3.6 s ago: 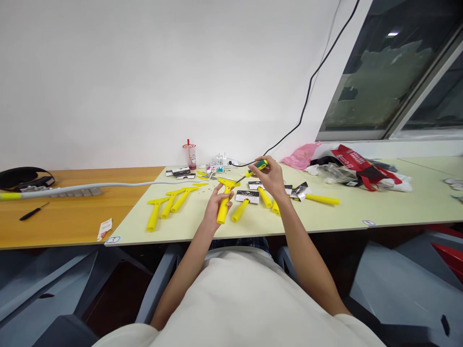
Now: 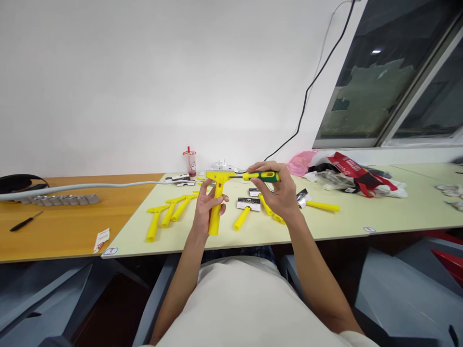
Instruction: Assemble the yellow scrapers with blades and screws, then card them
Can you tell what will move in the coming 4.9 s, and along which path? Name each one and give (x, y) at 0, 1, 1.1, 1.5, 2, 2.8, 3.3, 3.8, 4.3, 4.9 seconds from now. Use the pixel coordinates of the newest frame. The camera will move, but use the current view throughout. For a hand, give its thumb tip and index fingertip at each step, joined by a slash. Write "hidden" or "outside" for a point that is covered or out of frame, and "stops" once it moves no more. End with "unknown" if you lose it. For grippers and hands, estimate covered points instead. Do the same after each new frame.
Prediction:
green and yellow screwdriver: (258, 176) (256, 177) (256, 177) (256, 176) (255, 175) (257, 178) (254, 178) (243, 172) (240, 185) (239, 187)
left hand: (226, 198)/(214, 180) (226, 198)/(213, 181) (226, 198)/(213, 180) (225, 198)/(213, 180) (228, 199)/(215, 181) (231, 200)/(219, 182) (228, 200)/(217, 184) (224, 192)/(215, 181) (227, 197)/(219, 188) (227, 201)/(219, 192)
right hand: (254, 180)/(260, 172) (252, 182)/(258, 172) (252, 182)/(258, 173) (251, 183)/(257, 172) (252, 181)/(259, 170) (250, 182)/(257, 175) (247, 183)/(253, 175) (239, 174)/(244, 164) (238, 182)/(242, 177) (237, 184)/(239, 179)

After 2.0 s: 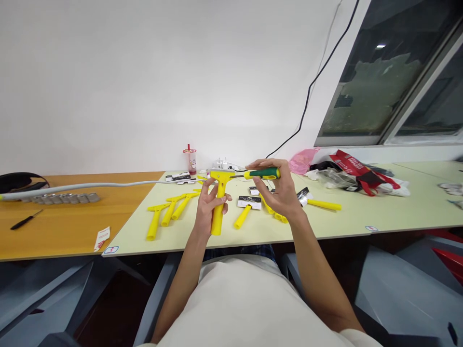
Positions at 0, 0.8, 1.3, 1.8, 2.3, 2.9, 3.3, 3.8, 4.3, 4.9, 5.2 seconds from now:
green and yellow screwdriver: (257, 173) (258, 177) (255, 177) (244, 170) (240, 183) (240, 185) (241, 184) (241, 186) (240, 186) (239, 184) (248, 165)
yellow scraper with blade: (219, 200) (221, 200) (220, 202) (218, 194) (223, 199) (223, 204) (223, 203) (224, 204) (223, 202) (222, 202) (221, 190)
left hand: (229, 197)/(215, 179) (232, 199)/(220, 180) (229, 199)/(217, 182) (225, 190)/(215, 180) (228, 195)/(219, 186) (228, 199)/(220, 190) (229, 199)/(221, 190) (229, 199)/(221, 191) (229, 199)/(220, 190) (228, 198)/(220, 189) (228, 187)/(222, 176)
right hand: (254, 180)/(260, 168) (252, 181)/(259, 174) (248, 181)/(254, 174) (240, 172)/(245, 162) (239, 180)/(243, 175) (238, 182)/(240, 177) (239, 182)/(241, 177) (240, 183)/(242, 177) (239, 183)/(241, 177) (238, 181)/(240, 173) (244, 166)/(246, 158)

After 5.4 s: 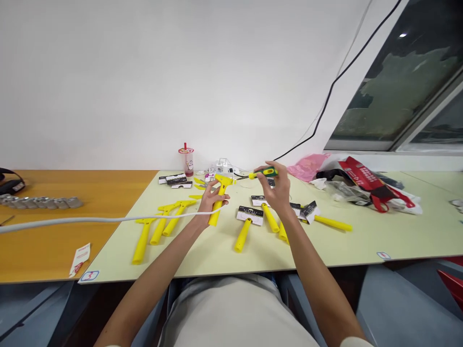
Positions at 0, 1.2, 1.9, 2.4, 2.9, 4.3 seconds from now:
green and yellow screwdriver: (260, 174) (281, 132) (292, 130) (283, 135) (282, 136) hidden
yellow scraper with blade: (218, 199) (225, 152) (225, 151) (223, 151) (221, 150) (226, 209)
left hand: (226, 197)/(219, 181) (231, 160)/(221, 140) (231, 160)/(219, 139) (232, 159)/(217, 140) (229, 159)/(217, 139) (237, 203)/(234, 197)
right hand: (259, 175)/(265, 163) (276, 134)/(299, 120) (280, 136)/(313, 119) (274, 139)/(300, 125) (277, 138)/(301, 125) unknown

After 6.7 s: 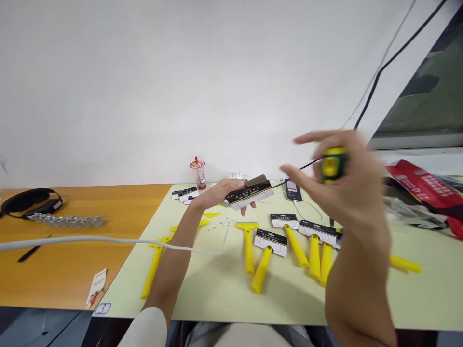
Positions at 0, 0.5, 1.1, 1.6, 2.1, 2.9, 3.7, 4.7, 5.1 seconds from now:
green and yellow screwdriver: hidden (285, 181) (313, 183) (301, 182) (287, 181) (279, 188) (249, 191) (253, 191) (258, 187)
yellow scraper with blade: (249, 246) (249, 246) (249, 246) (239, 245) (234, 227) (217, 173) (237, 195) (235, 195) (239, 186)
black and white folded packaging card: (249, 193) (249, 181) (269, 177) (265, 201) (258, 189) (238, 177) (220, 196) (232, 171) (222, 174)
left hand: (245, 182)/(256, 195) (239, 169)/(254, 180) (252, 241)/(250, 219) (252, 228)/(244, 222) unknown

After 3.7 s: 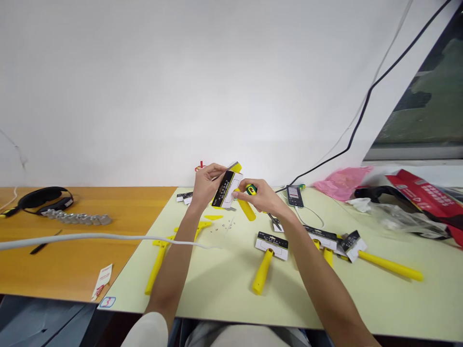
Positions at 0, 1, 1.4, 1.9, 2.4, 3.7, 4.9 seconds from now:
green and yellow screwdriver: (252, 191) (256, 191) (260, 187) (261, 184) (256, 186) (258, 189) (294, 263)
yellow scraper with blade: (241, 193) (239, 192) (244, 184) (244, 184) (243, 187) (247, 188) (267, 253)
black and white folded packaging card: (227, 190) (238, 169) (230, 171) (235, 181) (237, 179) (239, 174) (263, 227)
carded yellow scraper: (266, 260) (266, 260) (266, 260) (266, 260) (266, 260) (266, 260) (298, 271)
left hand: (234, 170)/(229, 173) (230, 169)/(222, 160) (231, 166)/(233, 164) (227, 165)/(239, 166) (247, 196)/(242, 163) (223, 171)/(239, 172) (265, 223)/(265, 223)
right hand: (231, 194)/(239, 194) (235, 192)/(235, 187) (236, 186)/(238, 168) (240, 190)/(247, 164) (239, 195)/(243, 170) (234, 198)/(251, 192) (277, 273)/(289, 267)

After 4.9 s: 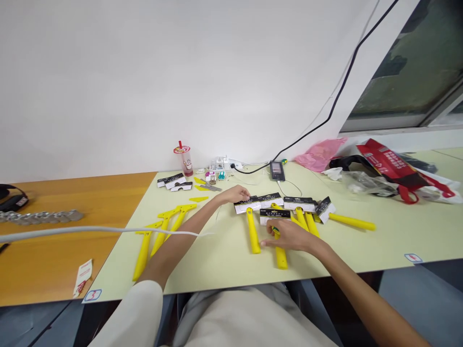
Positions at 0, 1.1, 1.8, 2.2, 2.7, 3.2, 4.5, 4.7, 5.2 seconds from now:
green and yellow screwdriver: (276, 232) (242, 214) (242, 200) (244, 193) (253, 175) (254, 166) (261, 167) (255, 171) (249, 176)
yellow scraper with blade: (252, 227) (268, 230) stops
black and white folded packaging card: (247, 204) (261, 207) stops
carded yellow scraper: (279, 239) (291, 235) stops
yellow scraper body without blade: (143, 252) hidden (143, 245) (143, 245) (138, 245) (234, 153) (252, 165) (249, 172) (243, 179)
small yellow clamp plate: hidden (200, 180) (200, 180) (200, 180) (200, 180) hidden (201, 184) (196, 161) (205, 159)
right hand: (261, 242)/(271, 236) (238, 220)/(235, 216) (234, 203)/(236, 203) (232, 197)/(235, 198) (239, 179)/(242, 180) (232, 168)/(235, 168) (241, 171)/(247, 173) (238, 176)/(242, 176) (235, 183)/(238, 181)

